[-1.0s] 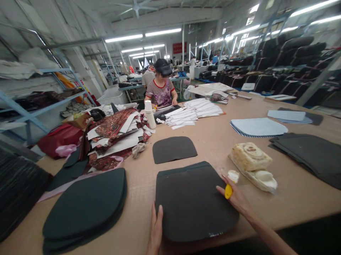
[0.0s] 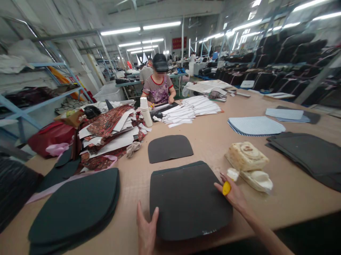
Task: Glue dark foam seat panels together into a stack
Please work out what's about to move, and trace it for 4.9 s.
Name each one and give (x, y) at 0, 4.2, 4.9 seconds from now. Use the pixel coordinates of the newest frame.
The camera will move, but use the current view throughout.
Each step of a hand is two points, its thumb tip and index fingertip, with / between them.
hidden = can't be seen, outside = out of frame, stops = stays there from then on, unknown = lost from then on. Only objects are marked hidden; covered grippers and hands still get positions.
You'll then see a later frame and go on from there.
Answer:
yellow-handled glue brush: (229, 183) (220, 165) (218, 165)
dark grey foam panel: (189, 202) (186, 192) (188, 193)
left hand: (152, 206)/(139, 201) (172, 180)/(181, 170) (182, 175)/(188, 166)
right hand: (217, 184)/(219, 174) (213, 164)/(212, 163) (213, 167)/(210, 164)

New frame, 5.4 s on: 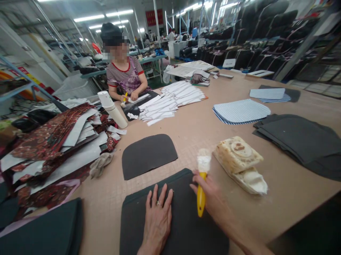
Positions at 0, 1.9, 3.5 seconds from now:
yellow-handled glue brush: (202, 183) (173, 220) outside
dark green foam panel: (43, 230) (61, 240) (117, 240)
left hand: (167, 204)/(173, 190) outside unknown
right hand: (192, 185)/(190, 183) (165, 226)/(167, 213) outside

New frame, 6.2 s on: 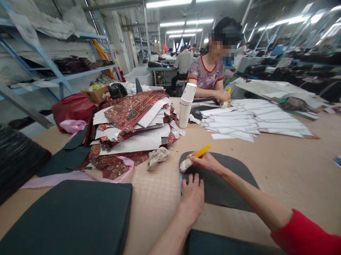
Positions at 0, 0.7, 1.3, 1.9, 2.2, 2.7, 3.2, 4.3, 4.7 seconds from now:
yellow-handled glue brush: (195, 157) (215, 142) (273, 155) (316, 223) (292, 198) (259, 196) outside (267, 186) (297, 183)
dark grey foam panel: (220, 181) (220, 181) (220, 181) (220, 181) (220, 181) (220, 181) (222, 177) (226, 138) (219, 142)
left hand: (202, 189)/(205, 181) (198, 190)/(203, 180) (197, 191)/(203, 179) (199, 189)/(204, 179) (191, 183)/(201, 179) (184, 184)/(196, 182) (229, 204)/(229, 187) (211, 151)/(204, 154) (235, 133)/(206, 138)
right hand: (190, 155)/(189, 157) (208, 140)/(209, 148) (266, 152)/(261, 157) (300, 213)/(290, 209) (272, 192)/(263, 193) (250, 194)/(257, 207) outside (257, 191)/(259, 190) (277, 188)/(274, 179)

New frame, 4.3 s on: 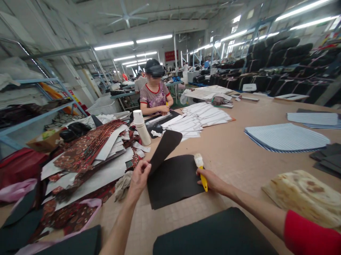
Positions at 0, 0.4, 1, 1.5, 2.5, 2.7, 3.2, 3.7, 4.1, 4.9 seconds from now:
yellow-handled glue brush: (201, 173) (207, 165) hidden hidden outside outside outside outside outside outside
dark grey foam panel: (164, 149) (122, 165) (148, 236) (197, 254) outside outside outside outside outside outside
left hand: (151, 165)/(149, 169) (96, 169)/(92, 173) unknown
right hand: (197, 180)/(199, 178) (197, 173)/(198, 167) unknown

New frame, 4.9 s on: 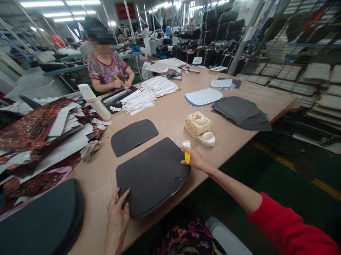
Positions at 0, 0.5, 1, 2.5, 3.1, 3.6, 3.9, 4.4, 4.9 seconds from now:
yellow-handled glue brush: (187, 153) (186, 153) (188, 167) hidden hidden (191, 151) (174, 160) (166, 164) (136, 170)
dark grey foam panel: (152, 176) (151, 178) (152, 177) (159, 174) (159, 174) (159, 174) (159, 174) (159, 174) (154, 175)
left hand: (124, 201)/(128, 192) (123, 202)/(127, 192) (141, 177)/(142, 169) (164, 140)/(165, 141) (164, 140)/(165, 136) (156, 156)/(156, 146) (162, 171)/(158, 157) (121, 198)/(120, 189) (114, 188)/(115, 181)
right hand: (182, 162)/(178, 148) (183, 162)/(177, 150) (185, 167)/(178, 161) unknown

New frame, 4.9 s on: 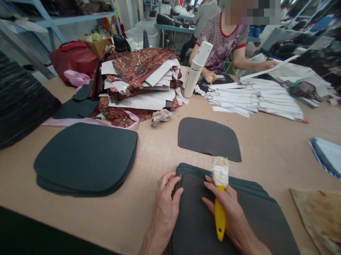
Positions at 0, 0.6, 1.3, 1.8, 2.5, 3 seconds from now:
left hand: (177, 188)/(181, 180) (177, 187)/(182, 180) (174, 179)/(187, 174) (174, 181)/(185, 173) (182, 187)/(185, 172) (187, 193)/(199, 181)

